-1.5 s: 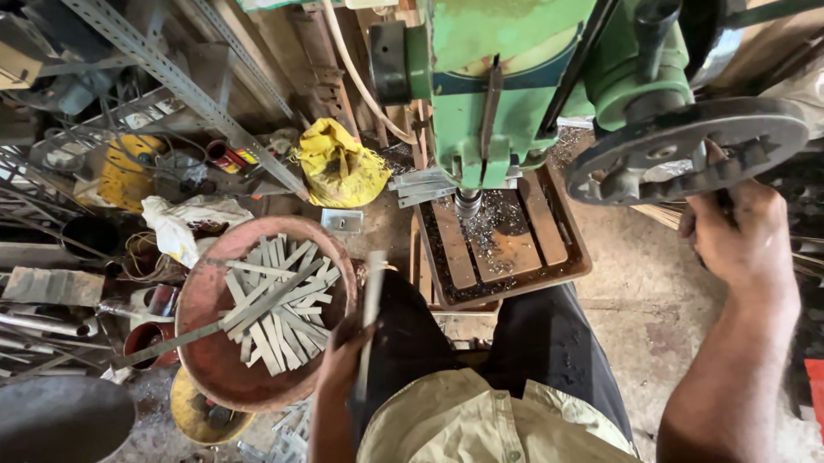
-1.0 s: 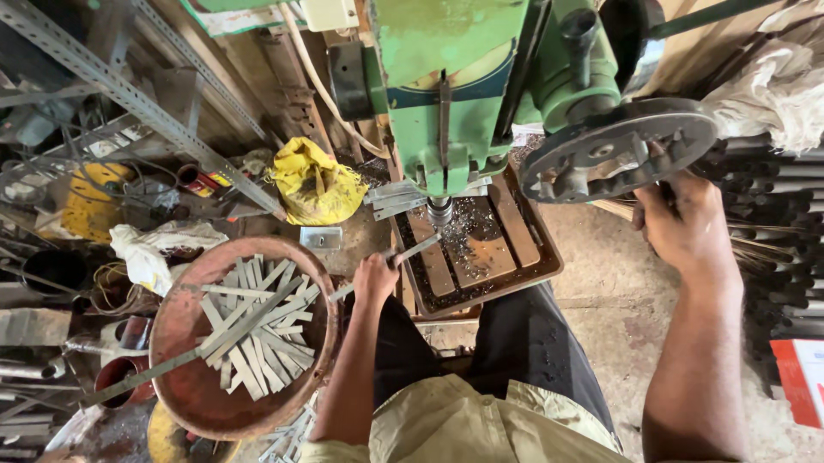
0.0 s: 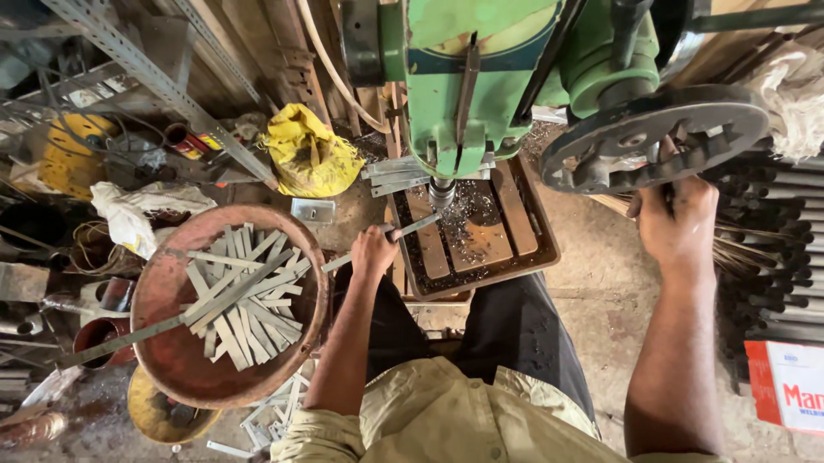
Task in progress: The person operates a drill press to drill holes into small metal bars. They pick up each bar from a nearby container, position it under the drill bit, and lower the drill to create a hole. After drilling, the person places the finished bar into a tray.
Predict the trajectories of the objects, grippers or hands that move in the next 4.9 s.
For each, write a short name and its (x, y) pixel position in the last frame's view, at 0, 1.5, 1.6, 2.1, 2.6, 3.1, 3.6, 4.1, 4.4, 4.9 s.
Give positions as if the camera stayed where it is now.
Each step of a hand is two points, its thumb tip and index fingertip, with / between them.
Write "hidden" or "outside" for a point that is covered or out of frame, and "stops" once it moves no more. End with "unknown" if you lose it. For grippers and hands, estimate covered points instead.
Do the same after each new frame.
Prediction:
right hand: (642, 169)/(649, 131) (627, 163)/(644, 140) (627, 161)/(642, 144) (628, 157)/(638, 156) (627, 155)/(636, 159) (626, 155)/(635, 159) (624, 154)/(637, 145) (633, 164)/(646, 144) (628, 154)/(637, 146) (625, 152)/(633, 145)

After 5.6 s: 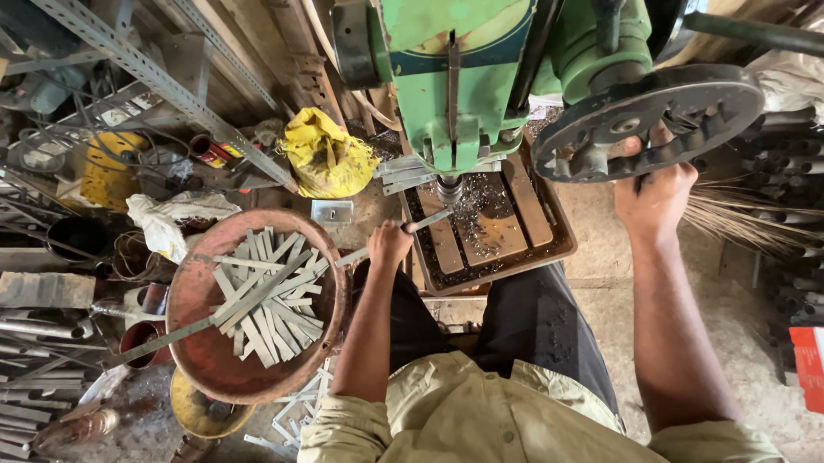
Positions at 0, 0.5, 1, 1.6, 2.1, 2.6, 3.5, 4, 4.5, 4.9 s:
narrow flat metal bar: (394, 237) (396, 239) (394, 238) (347, 205) (390, 225) stops
black drill press feed wheel with lever: (644, 125) (640, 122) (634, 116) (652, 125) (651, 132) (657, 137) (667, 132) (687, 128) (676, 131) (671, 134)
left hand: (407, 228)/(399, 238) (416, 224)/(400, 234) (410, 228)/(401, 238) (358, 209)/(337, 198) (379, 228)/(369, 224) (394, 226)/(376, 221) (389, 225)/(376, 223) (410, 215)/(399, 209) (420, 217)/(401, 221) (420, 216)/(399, 228)
right hand: (632, 137)/(644, 114) (627, 133)/(641, 112) (689, 150)/(697, 154) (695, 161)/(691, 171) (678, 158)/(673, 169) (663, 158)/(664, 137) (638, 147)/(643, 151) (650, 152)/(659, 146) (641, 151)/(650, 150) (643, 149)/(650, 146)

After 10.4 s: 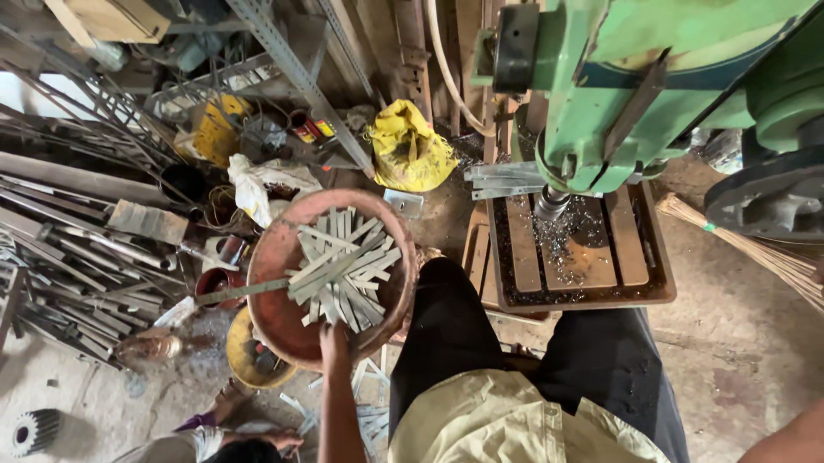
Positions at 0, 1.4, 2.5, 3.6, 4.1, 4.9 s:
wide flat metal bar: hidden (473, 251) (474, 243) (531, 275) (529, 283) (573, 273)
black drill press feed wheel with lever: (788, 199) outside outside stops
left hand: (341, 315)/(343, 322) (490, 239)/(483, 237) (481, 253)/(463, 246) (524, 269)/(518, 271) (517, 267)/(513, 264) (500, 261)/(498, 258)
right hand: (794, 253)/(783, 267) outside outside (559, 317)/(548, 278) (551, 317)/(543, 290) (586, 305)/(583, 278)

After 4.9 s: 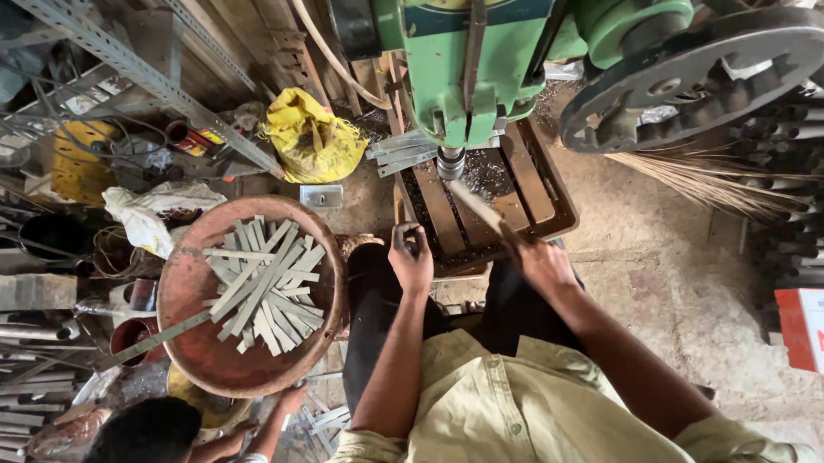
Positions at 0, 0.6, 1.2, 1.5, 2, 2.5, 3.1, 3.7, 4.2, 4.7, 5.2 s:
wide flat metal bar: (491, 219) (474, 222) (496, 211) (472, 219) (511, 195) (501, 202) (520, 193) (541, 195) (459, 252) (397, 242) (397, 223)
left hand: (418, 227)/(415, 226) (421, 226)/(417, 225) (426, 227)/(424, 227) (429, 228)/(425, 226) (430, 230)/(427, 229) (428, 229)/(425, 228) (427, 232)/(425, 231) (428, 231)/(425, 230) (463, 249)/(447, 226) (422, 228)/(414, 208) (424, 210)/(417, 199)
right hand: (509, 245)/(501, 221) (501, 246)/(487, 222) (511, 243)/(517, 225) (498, 244)/(491, 217) (521, 216)/(530, 217) (513, 225)/(518, 214) (522, 231)/(529, 219) (550, 186)/(547, 194) (455, 296)/(450, 289) (596, 198)/(581, 197) outside

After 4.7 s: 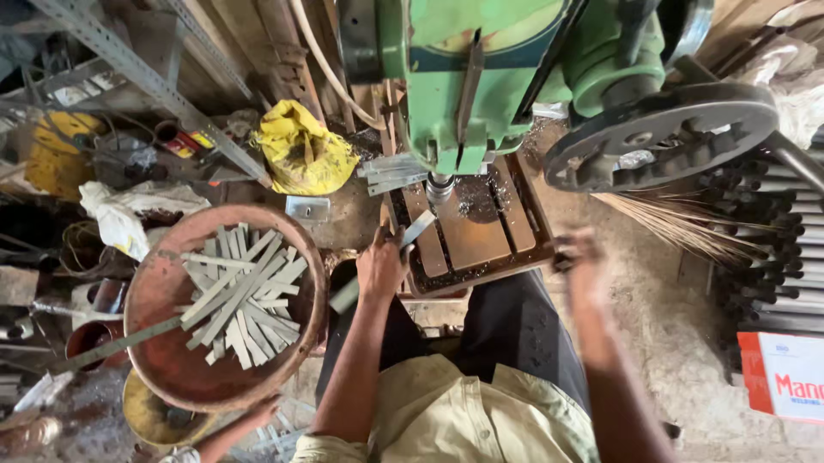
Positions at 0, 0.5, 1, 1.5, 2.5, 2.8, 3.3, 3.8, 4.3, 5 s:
wide flat metal bar: (382, 261) (384, 242) (379, 241) stops
black drill press feed wheel with lever: (658, 138) (658, 138) (648, 164) (657, 151) (651, 154) (651, 151) (642, 146) (654, 145) stops
left hand: (409, 249)/(403, 229) (412, 231)/(406, 220) (408, 237)/(405, 217) (408, 238)/(404, 218) (406, 238)/(402, 219) (407, 236)/(403, 217) stops
right hand: (580, 234)/(565, 232) outside (691, 219)/(689, 211) (633, 153)/(636, 127) (625, 158)/(622, 142) (624, 157)/(624, 144) (617, 153)/(618, 140) (623, 161)/(617, 146) (620, 157)/(616, 147) (609, 153)/(611, 144)

